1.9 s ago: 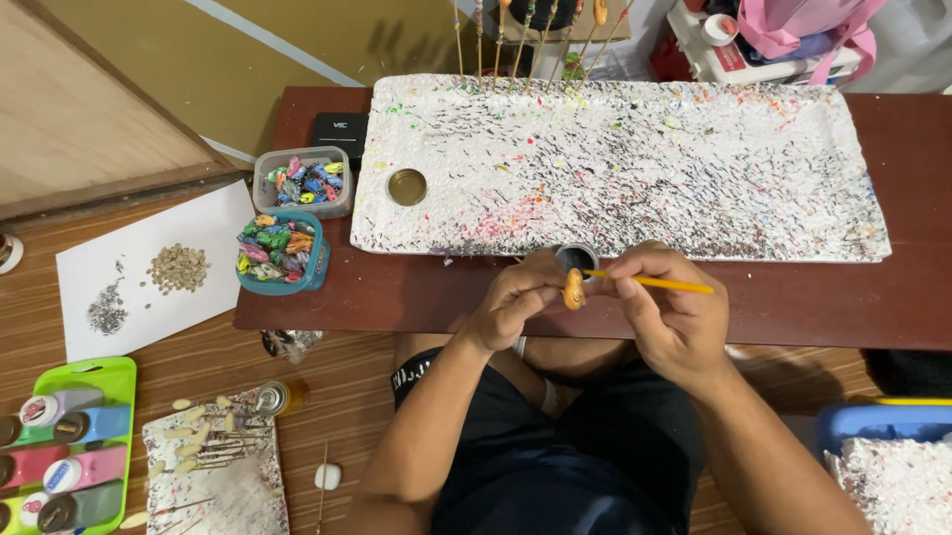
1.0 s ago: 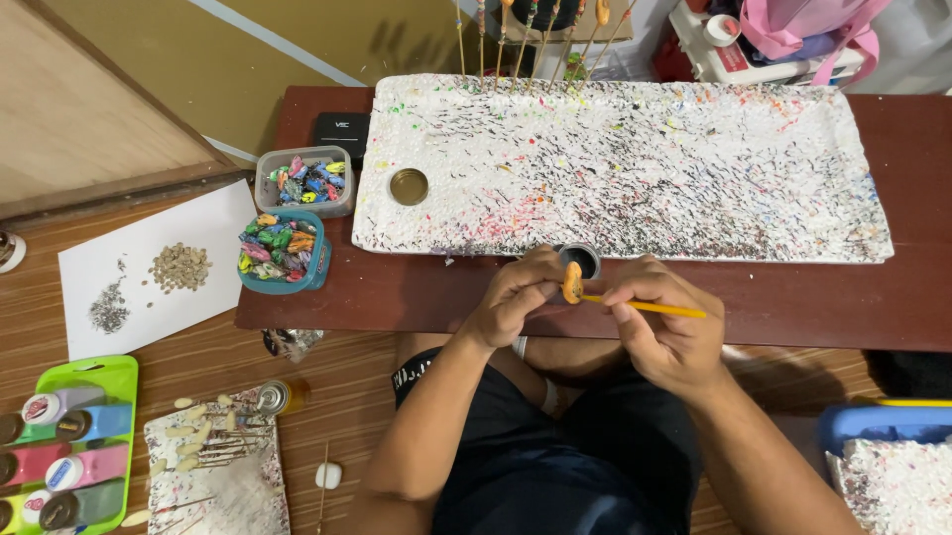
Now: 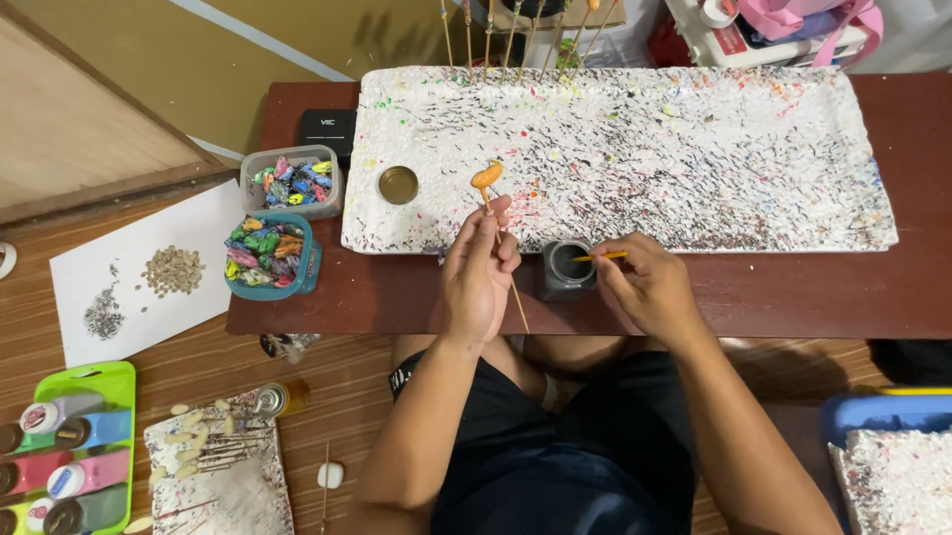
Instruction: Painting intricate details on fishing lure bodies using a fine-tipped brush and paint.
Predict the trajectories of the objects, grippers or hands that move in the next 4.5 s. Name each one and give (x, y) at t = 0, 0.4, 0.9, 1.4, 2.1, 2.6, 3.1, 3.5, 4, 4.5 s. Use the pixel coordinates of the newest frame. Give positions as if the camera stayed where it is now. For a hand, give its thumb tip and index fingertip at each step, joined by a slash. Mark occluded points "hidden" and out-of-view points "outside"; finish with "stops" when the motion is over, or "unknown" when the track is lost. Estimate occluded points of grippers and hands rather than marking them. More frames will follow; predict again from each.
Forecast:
yellow fine-tipped paintbrush: (613, 256) (616, 251) (649, 254) (644, 258) (647, 253) (651, 259) (635, 268) (671, 243) (611, 257) (624, 248)
orange lure body on a stick: (486, 177) (503, 186) (573, 228) (580, 232) (581, 231) (586, 232) (580, 234) (527, 214) (504, 191) (520, 200)
left hand: (485, 224)/(503, 197) (503, 231)/(521, 205) (595, 268)/(610, 256) (602, 271)/(615, 269) (602, 271)/(616, 265) (603, 274)/(615, 267) (595, 279)/(604, 280) (535, 252)/(549, 248) (499, 233)/(522, 209) (528, 238)/(548, 218)
right hand: (598, 264)/(595, 254) (602, 259)/(598, 248) (638, 255)/(623, 243) (624, 254)/(621, 250) (630, 249)/(624, 243) (638, 256)/(633, 252) (621, 262)/(615, 259) (680, 239)/(655, 232) (598, 264)/(595, 256) (627, 252)/(620, 244)

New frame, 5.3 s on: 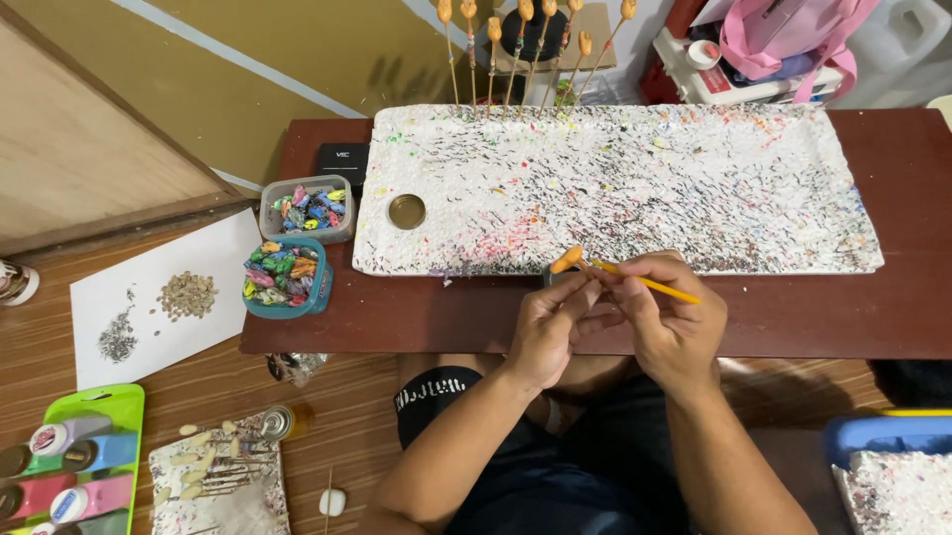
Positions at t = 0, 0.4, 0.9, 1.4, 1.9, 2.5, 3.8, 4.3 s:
yellow fine-tipped paintbrush: (644, 282) (624, 286) (633, 287) (643, 281) (626, 293) (615, 303) (667, 202) (665, 123)
orange lure body on a stick: (565, 260) (570, 264) (571, 265) (571, 265) (572, 265) (572, 266) (693, 122) (713, 35)
left hand: (595, 289)/(608, 277) (598, 296)/(608, 284) (596, 295)/(606, 283) (604, 293)/(615, 291) (599, 297)/(608, 282) (594, 302)/(606, 292) (569, 156)/(558, 141) (562, 166)/(549, 144)
right hand: (627, 280)/(623, 271) (608, 277)/(603, 273) (616, 280)/(611, 278) (626, 275)/(618, 273) (609, 284)/(604, 285) (597, 290)/(592, 291) (645, 202)/(647, 191) (648, 109)/(651, 98)

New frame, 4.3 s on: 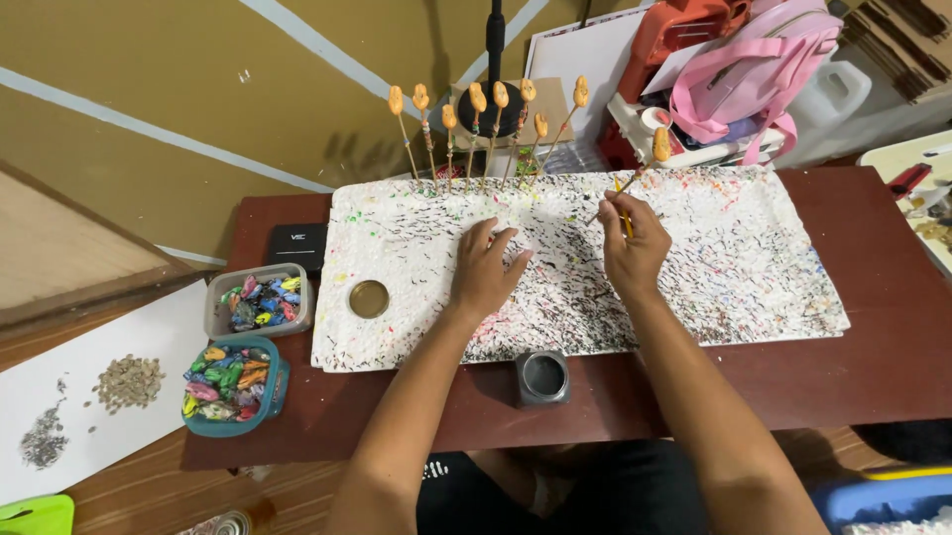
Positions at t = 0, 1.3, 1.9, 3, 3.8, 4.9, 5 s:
yellow fine-tipped paintbrush: (625, 215) (571, 167) (566, 176) (566, 178) (590, 248) (583, 280) (582, 279)
orange lure body on a stick: (660, 146) (609, 106) (590, 105) stops
left hand: (529, 254)/(515, 232) (523, 254)/(508, 233) (523, 251)/(509, 232) (524, 253)/(508, 233) (523, 255)/(509, 237) (489, 300)/(477, 281) (489, 300)/(477, 282)
right hand: (607, 203)/(609, 193) (557, 163)/(558, 157) (551, 167)/(552, 161) (552, 168)/(553, 164) (588, 251)/(576, 243) (587, 288)/(583, 284) (587, 288)/(584, 284)

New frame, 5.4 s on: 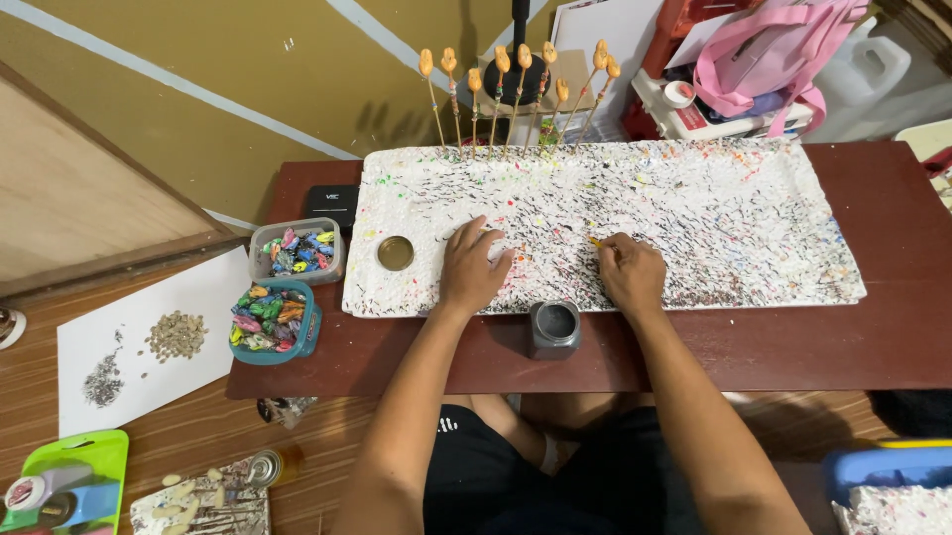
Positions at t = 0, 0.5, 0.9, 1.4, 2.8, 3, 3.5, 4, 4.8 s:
yellow fine-tipped paintbrush: (601, 245) (610, 256) (605, 246) hidden (761, 356) (794, 422) outside outside (902, 479)
left hand: (511, 254)/(501, 236) (512, 254)/(500, 237) (510, 253)/(498, 238) (509, 254)/(496, 234) (640, 290)/(626, 246) (750, 359)/(749, 301) outside outside (814, 437)/(824, 403)
right hand: (607, 249)/(603, 250) (603, 253)/(597, 247) (607, 252)/(601, 246) (605, 253)/(601, 253) (755, 346)/(738, 332) (772, 416)/(782, 393) outside outside (863, 477)/(868, 475)

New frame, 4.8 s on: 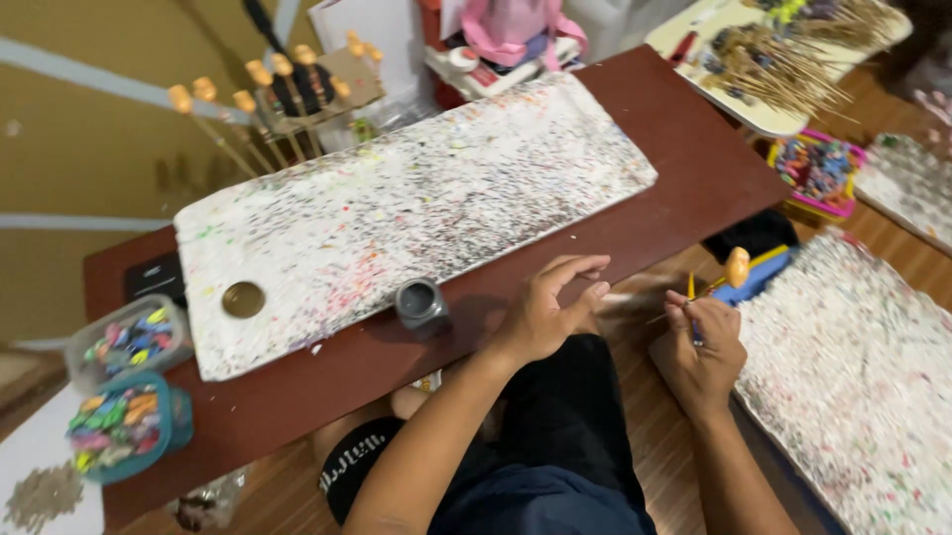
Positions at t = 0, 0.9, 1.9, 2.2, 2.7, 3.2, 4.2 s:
yellow fine-tipped paintbrush: (692, 294) (438, 302) (427, 300) (424, 301) (419, 300) (455, 278) (443, 264)
orange lure body on a stick: (736, 267) (229, 282) (269, 295) (267, 299) (274, 298) (296, 319) (270, 313)
left hand: (607, 289)/(608, 260) (309, 306)/(327, 286) (321, 317)/(344, 299) (318, 319)/(347, 307) (322, 316)/(348, 301) (341, 323)/(369, 310) (317, 325)/(348, 313)
right hand: (670, 306)/(671, 303) (425, 317)/(406, 297) (420, 306)/(415, 301) (417, 311)/(412, 304) (415, 311)/(408, 305) (458, 265)/(452, 272) (454, 274)/(450, 265)

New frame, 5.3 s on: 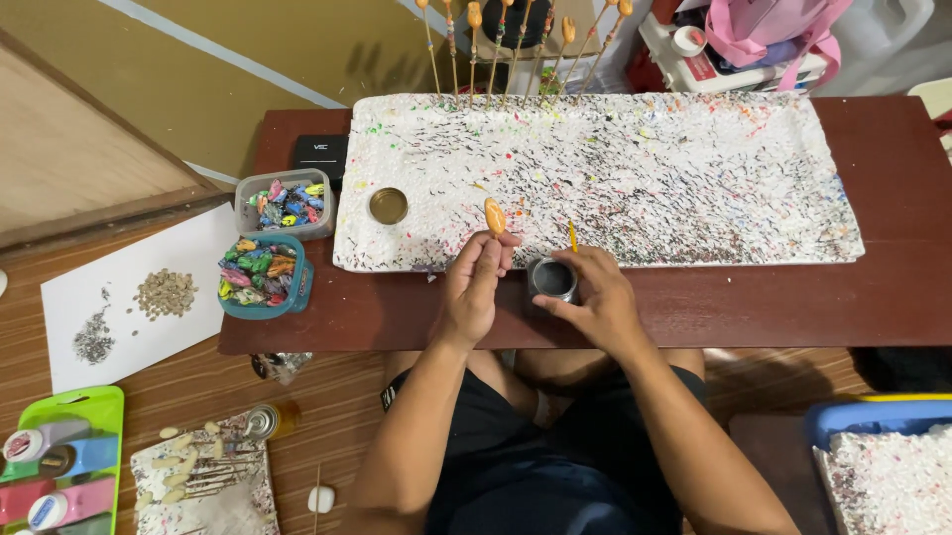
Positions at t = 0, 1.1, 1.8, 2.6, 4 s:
yellow fine-tipped paintbrush: (574, 242) (602, 238) (588, 240) (592, 239) (607, 240)
right hand: (539, 303)/(555, 255) (553, 302)/(578, 256) (552, 302)/(573, 258) (552, 305)/(573, 257) (572, 313)/(589, 235)

